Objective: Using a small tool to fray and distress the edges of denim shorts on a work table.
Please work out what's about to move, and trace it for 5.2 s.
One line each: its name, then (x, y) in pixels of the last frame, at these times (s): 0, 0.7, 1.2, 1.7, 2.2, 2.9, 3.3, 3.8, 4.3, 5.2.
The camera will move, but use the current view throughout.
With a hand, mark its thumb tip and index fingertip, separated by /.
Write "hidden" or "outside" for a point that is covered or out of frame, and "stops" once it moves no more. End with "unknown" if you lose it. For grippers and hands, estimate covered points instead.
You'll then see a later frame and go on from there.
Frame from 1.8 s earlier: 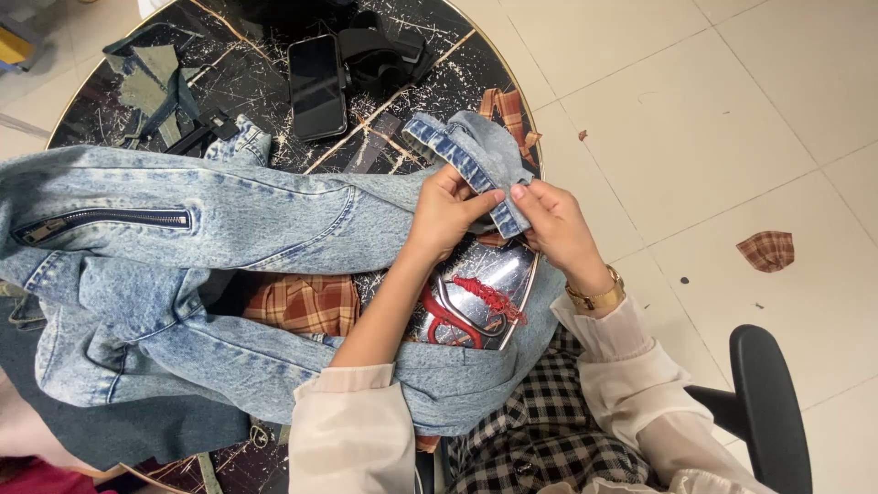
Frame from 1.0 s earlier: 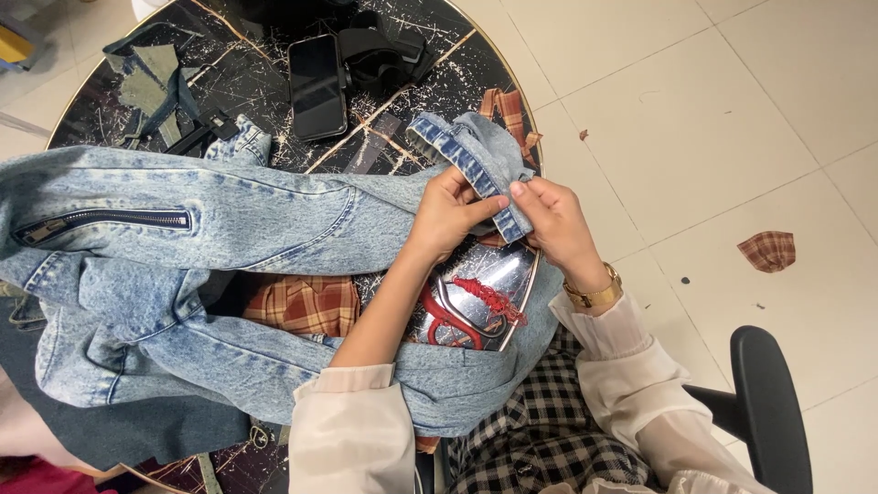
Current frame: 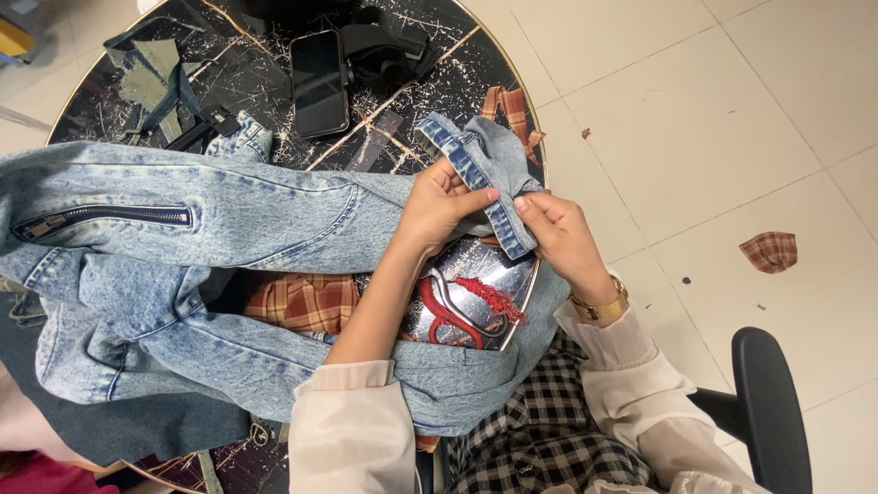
denim hem strip: (480, 178) (484, 178) (485, 176) (489, 178) (488, 178) (488, 188) (488, 187) (490, 188) (496, 187) (498, 191)
left hand: (500, 199)/(489, 164) (506, 205)/(492, 167) (514, 210)/(498, 168) (516, 212)/(502, 169) (521, 211)/(507, 173) (497, 190)/(481, 160) (499, 197)/(481, 162) (502, 199)/(485, 160) (508, 200)/(490, 154) (509, 208)/(496, 160)

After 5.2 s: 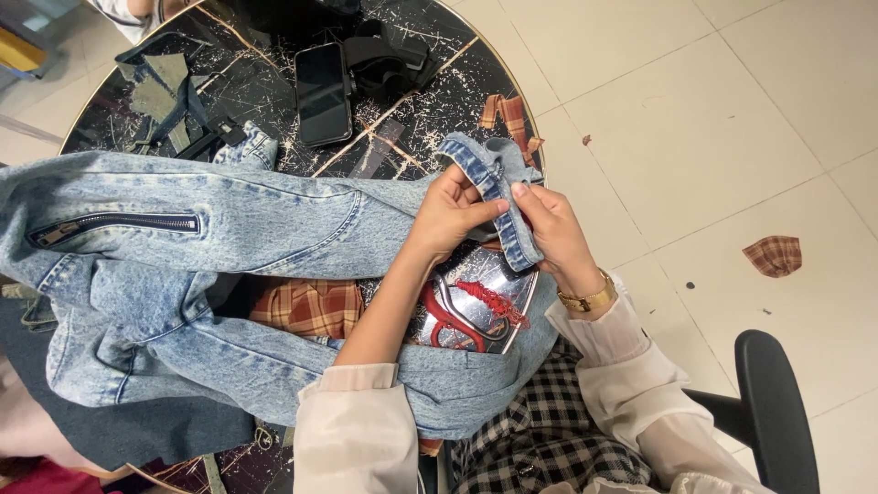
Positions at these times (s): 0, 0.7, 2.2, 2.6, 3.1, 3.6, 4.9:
denim hem strip: (498, 193) (496, 197) (500, 198) (498, 199) (497, 201) (493, 201) (490, 98)
red thread snips: hidden hidden (522, 208) (521, 208) (524, 218) (536, 208) (612, 123)
left hand: (509, 210)/(496, 163) (496, 189)/(493, 174) (501, 207)/(496, 191) (505, 207)/(500, 190) (510, 205)/(505, 184) (491, 185)/(491, 172) (329, 83)/(337, 68)
right hand: (515, 185)/(513, 209) (513, 190)/(510, 215) (521, 195)/(517, 217) (518, 192)/(512, 213) (518, 193)/(509, 210) (538, 189)/(513, 206) (572, 126)/(580, 124)

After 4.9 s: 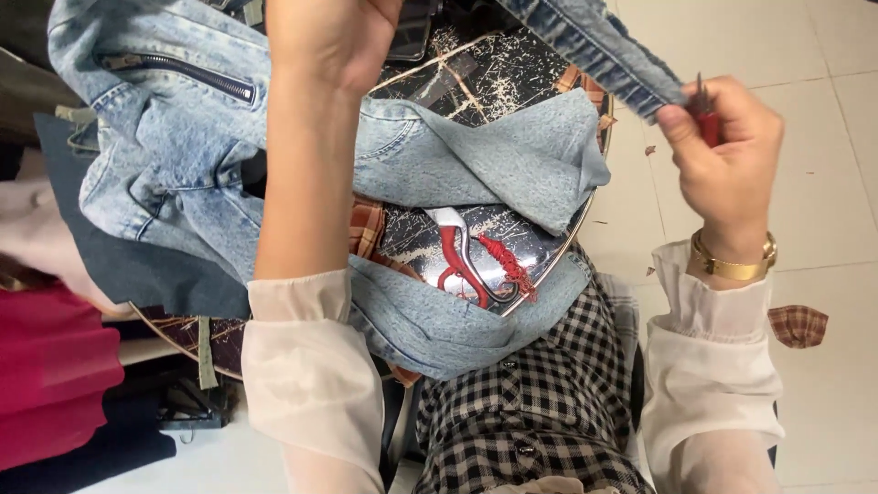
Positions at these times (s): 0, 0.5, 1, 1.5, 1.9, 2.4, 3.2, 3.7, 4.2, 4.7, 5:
light blue acid-wash jeans: (247, 148) (247, 148) (272, 150) (275, 148) (284, 151) (272, 153) (326, 180) (334, 168) (336, 183) (324, 175) (318, 177)
denim hem strip: (590, 44) (484, 80) stops
red thread snips: (705, 115) (722, 146) (598, 261) (612, 271) (796, 255) (743, 230) (647, 185) (658, 159) (642, 153) (627, 147) (612, 68)
left hand: outside (412, 28)/(400, 14) (468, 173)/(473, 150) (555, 310)/(562, 291) (564, 347)/(576, 306) (534, 321)/(570, 302) (335, 134)/(352, 111) (482, 194)/(485, 173) (577, 231)/(580, 188) (542, 294)/(569, 259) (386, 181)/(365, 141)
right hand: (661, 107)/(670, 108) (700, 139)/(686, 136) (574, 255)/(588, 265) (591, 279)/(598, 279) (765, 226)/(773, 241) unknown

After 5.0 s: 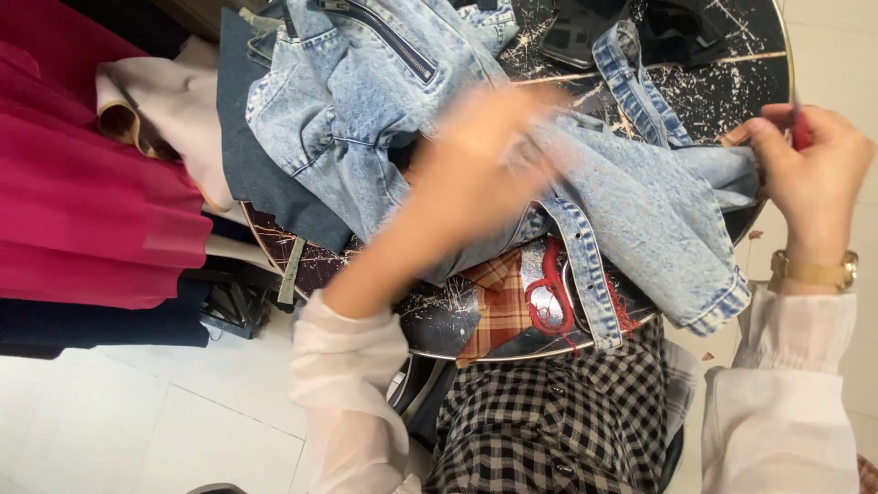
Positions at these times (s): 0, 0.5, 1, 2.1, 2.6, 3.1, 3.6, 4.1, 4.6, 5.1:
light blue acid-wash jeans: (453, 137) (471, 137) (483, 137) (430, 157) (422, 154) (449, 143) (463, 142) stops
red thread snips: (800, 128) (706, 131) (739, 106) (554, 71) (548, 75) (534, 102) (567, 134) (524, 115) (541, 92) (575, 101)
left hand: (560, 158)/(559, 113) outside/(295, 10) outside (502, 14)/(502, 2) (482, 3)/outside unknown
right hand: (749, 124)/(759, 115) (682, 144)/(689, 147) (719, 98)/(727, 117) (517, 49)/(534, 66) (525, 76)/(529, 100) (503, 120)/(512, 135) (532, 148)/(540, 160) (495, 129)/(514, 108) (522, 98)/(530, 104) (527, 132)/(550, 105)

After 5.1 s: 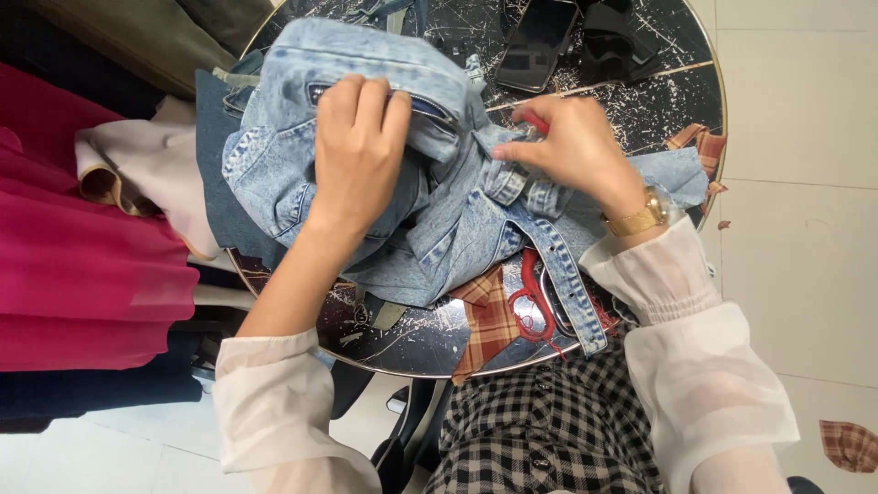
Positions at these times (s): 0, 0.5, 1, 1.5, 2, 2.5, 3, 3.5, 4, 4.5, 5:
red thread snips: (532, 121) (515, 132) (490, 140) (505, 143) (512, 144) (519, 156) (509, 168) (505, 163) (504, 166) (487, 177) (528, 140)
left hand: (394, 103)/(401, 98) (439, 118)/(444, 118) (472, 136)/(450, 139) (448, 122)/(432, 129) (462, 136)/(441, 142) (462, 149)/(448, 149) (454, 164)/(448, 162) (461, 166)/(454, 170) (430, 145)/(412, 149) (453, 175)/(444, 176) (360, 123)/(341, 105)
right hand: (493, 153)/(511, 126) (479, 154)/(484, 132) (455, 154)/(462, 127) (468, 149)/(485, 146) (468, 150)/(488, 145) (480, 158)/(491, 148) (478, 165)/(479, 151) (479, 180)/(485, 171) (479, 177)/(486, 174) (469, 192)/(476, 175) (494, 143)/(498, 146)

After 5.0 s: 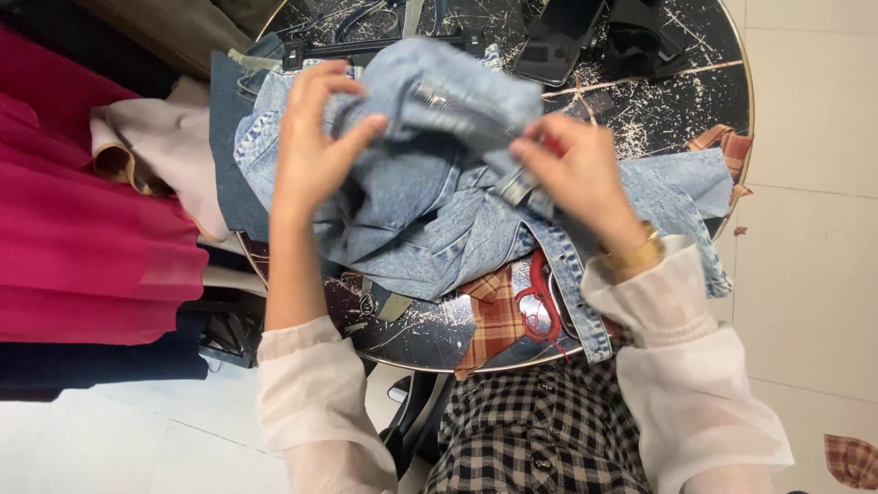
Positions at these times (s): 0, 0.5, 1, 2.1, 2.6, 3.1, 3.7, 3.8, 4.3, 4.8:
light blue acid-wash jeans: (439, 172) (429, 171) (446, 163) (551, 162) (564, 168) (573, 172) (617, 170) stops
denim hem strip: (590, 144) (590, 144) (590, 144) (684, 179) (727, 183) (781, 187) (620, 290) (506, 303) (403, 286) (376, 228)
red thread snips: (551, 143) (594, 65) (422, 208) (786, 138) hidden hidden (538, 165) (520, 174) (417, 234) (418, 194)
left hand: (380, 119)/(362, 100) (302, 143)/(244, 119) (301, 86)/(292, 94) (400, 210)/(410, 189) (447, 216)/(448, 166) (511, 224)/(530, 177) (484, 328)/(479, 214) (496, 304)/(499, 259) (386, 270)/(377, 194) (362, 208)/(349, 196)
right hand: (516, 145)/(519, 148) (551, 76)/(563, 65) (429, 207)/(402, 180) (722, 135)/(742, 131) unknown

